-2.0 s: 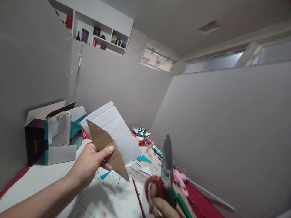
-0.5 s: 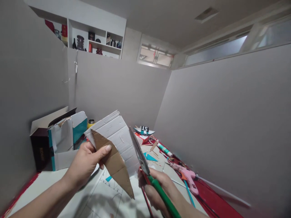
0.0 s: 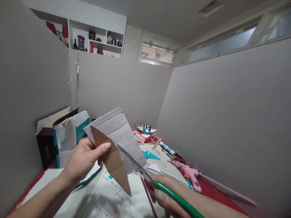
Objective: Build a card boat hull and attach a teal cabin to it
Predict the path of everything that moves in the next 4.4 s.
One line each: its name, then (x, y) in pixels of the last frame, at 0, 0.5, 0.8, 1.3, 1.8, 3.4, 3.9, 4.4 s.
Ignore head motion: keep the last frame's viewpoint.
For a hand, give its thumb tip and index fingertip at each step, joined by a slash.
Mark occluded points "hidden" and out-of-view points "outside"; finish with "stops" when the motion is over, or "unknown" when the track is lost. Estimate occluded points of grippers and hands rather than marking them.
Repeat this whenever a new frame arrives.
red and green scissors: (146, 176) (144, 174) (142, 172) (135, 166) (136, 168) (139, 171) (142, 174) (145, 176)
brown cardboard hull template: (112, 159) (113, 162) (115, 163) (119, 164) (121, 165) (121, 168) (120, 169) (118, 174)
white card deck piece: (117, 137) (118, 139) (118, 138) (119, 136) (121, 137) (123, 139) (124, 141) (125, 146)
left hand: (111, 144)/(108, 154) (114, 144)/(110, 152) (113, 143)/(112, 150) (118, 146)/(118, 152) (119, 147)/(120, 154) (122, 150)/(121, 159) (122, 153)/(123, 158) (122, 160)/(125, 162)
right hand: (154, 190)/(156, 203) (152, 181)/(163, 208) (149, 185)/(152, 193) (141, 177)/(141, 187) (139, 185)/(139, 187) (149, 183)/(150, 198) unknown

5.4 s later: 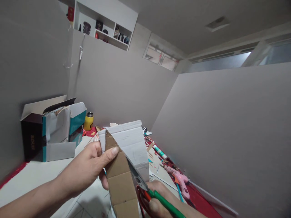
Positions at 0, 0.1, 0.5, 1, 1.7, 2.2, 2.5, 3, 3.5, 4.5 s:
red and green scissors: (141, 182) (141, 182) (140, 180) (139, 180) (139, 181) (140, 181) (138, 179) (139, 180) (148, 155) (155, 139)
brown cardboard hull template: (120, 178) (120, 178) (118, 176) (120, 179) (124, 186) (124, 187) (126, 192) (126, 193) (122, 195) (107, 140)
white card deck piece: (129, 144) (129, 144) (129, 143) (129, 144) (133, 151) (133, 152) (134, 159) (134, 160) (123, 151) (113, 135)
left hand: (124, 150)/(121, 171) (123, 151)/(119, 173) (123, 150)/(119, 169) (124, 152)/(120, 171) (128, 159)/(121, 173) (129, 158)/(125, 177) (132, 166)/(127, 181) (132, 167)/(126, 181) (135, 181)/(136, 193) (126, 155)/(129, 153)
right hand: (153, 202)/(150, 216) (153, 203)/(149, 215) (151, 202)/(147, 212) (155, 202)/(134, 211) (152, 204)/(128, 207) (149, 205)/(131, 207) (144, 204)/(130, 202) (148, 203)/(131, 206) (144, 172)/(148, 181) (136, 143)/(133, 149)

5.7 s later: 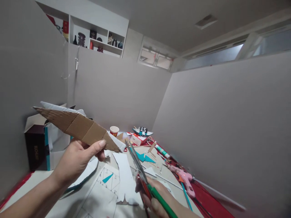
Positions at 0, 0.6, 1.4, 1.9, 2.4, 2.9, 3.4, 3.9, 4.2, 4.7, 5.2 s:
red and green scissors: (143, 176) (138, 180) (137, 179) (138, 179) (140, 181) (137, 178) (139, 179) (139, 181) (139, 181) (154, 152) (139, 149)
brown cardboard hull template: (81, 127) (89, 131) (91, 131) (93, 132) (93, 132) (96, 137) (96, 138) (100, 143) (103, 146) (106, 152) (123, 163)
white card deck piece: (79, 113) (83, 115) (85, 116) (86, 117) (87, 117) (90, 121) (91, 123) (92, 126) (93, 129) (99, 136) (125, 144)
left hand: (105, 141)/(103, 156) (109, 144)/(106, 159) (110, 145)/(107, 160) (110, 146)/(107, 162) (111, 147)/(107, 163) (114, 149)/(111, 167) (116, 151)/(113, 170) (118, 156)/(115, 175) (122, 158)/(118, 177) (124, 166)/(122, 170) (133, 174)/(133, 186)
right hand: (145, 199)/(138, 194) (142, 202)/(135, 198) (141, 203)/(136, 197) (141, 201)/(137, 200) (138, 198)/(137, 202) (138, 196)/(139, 200) (137, 195)/(137, 202) (139, 196)/(135, 200) (140, 196)/(138, 202) (140, 167)/(144, 171) (129, 166)/(133, 170)

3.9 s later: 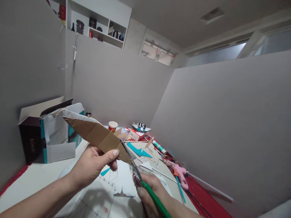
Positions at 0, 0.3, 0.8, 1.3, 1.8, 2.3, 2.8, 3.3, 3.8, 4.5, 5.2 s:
red and green scissors: (138, 174) (138, 175) (156, 148) (139, 144) (148, 142) (152, 149) (137, 130) (132, 140) (135, 149) (136, 153) (136, 158)
brown cardboard hull template: (99, 137) (102, 141) (105, 146) (122, 158) (134, 158) (144, 158) hidden hidden hidden hidden hidden
white card deck piece: (91, 120) (92, 122) (98, 130) (125, 139) (118, 155) (116, 152) (118, 161) (114, 166) (106, 154) (111, 165) (116, 159)
left hand: (118, 150)/(115, 169) (122, 153)/(118, 172) (123, 160)/(121, 164) (132, 168)/(132, 179) (125, 156)/(124, 175) (124, 156)/(124, 164) (125, 165)/(126, 170) (122, 154)/(123, 162) (113, 143)/(114, 149) (119, 149)/(114, 158) (117, 144)/(116, 151)
right hand: (138, 189)/(133, 193) (140, 190)/(136, 194) (140, 162)/(143, 165) (128, 161)/(132, 164) (137, 155)/(141, 164) (145, 153)/(151, 155) (125, 142)/(128, 143) (122, 149)/(127, 149) (139, 155)/(142, 156) (120, 145)/(121, 150) (126, 141)/(128, 145)

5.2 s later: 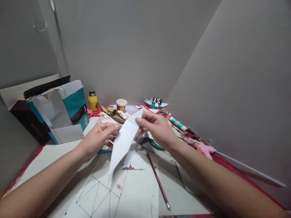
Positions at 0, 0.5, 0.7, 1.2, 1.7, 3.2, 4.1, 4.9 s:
white card deck piece: (124, 142) (121, 143) (103, 146) (101, 156) (103, 169) (107, 177) (104, 195) (102, 201)
white card boat hull: (93, 151) (93, 151) (81, 154) (92, 175) (98, 183) (98, 193) (99, 208) (96, 213)
left hand: (122, 126)/(123, 134) (91, 133)/(86, 136) (91, 140)/(87, 142) (94, 159)/(96, 158) (96, 173)/(99, 168) (92, 180)/(99, 160) (98, 175)/(102, 166) (96, 174)/(103, 170)
right hand: (135, 120)/(138, 126) (130, 127)/(133, 126) (115, 129)/(119, 129) (110, 136)/(116, 136) (110, 143)/(117, 143) (113, 150)/(122, 151) (108, 164)/(115, 164) (109, 166)/(114, 168)

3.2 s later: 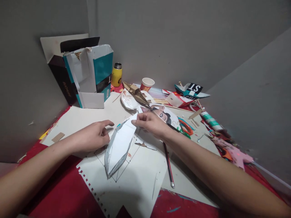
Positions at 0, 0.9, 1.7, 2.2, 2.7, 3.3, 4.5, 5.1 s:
white card deck piece: (122, 142) (117, 154) (114, 157) (115, 161) (114, 163) (114, 164) (110, 160) (114, 163)
white card boat hull: (116, 150) (115, 160) (112, 163) (112, 167) (111, 168) (111, 171) (104, 167) (108, 166)
left hand: (109, 140)/(116, 127) (114, 138)/(118, 134) (112, 137)/(117, 136) (113, 137)/(117, 137) (114, 138)/(117, 139) (113, 137)/(119, 135) (119, 133)/(121, 130) (116, 129)/(121, 135)
right hand: (131, 122)/(140, 126) (124, 133)/(131, 135) (124, 135)/(129, 137) (122, 137)/(130, 139) (122, 139)/(130, 141) (122, 138)/(132, 141) (119, 139)/(120, 133) (120, 138)/(127, 141)

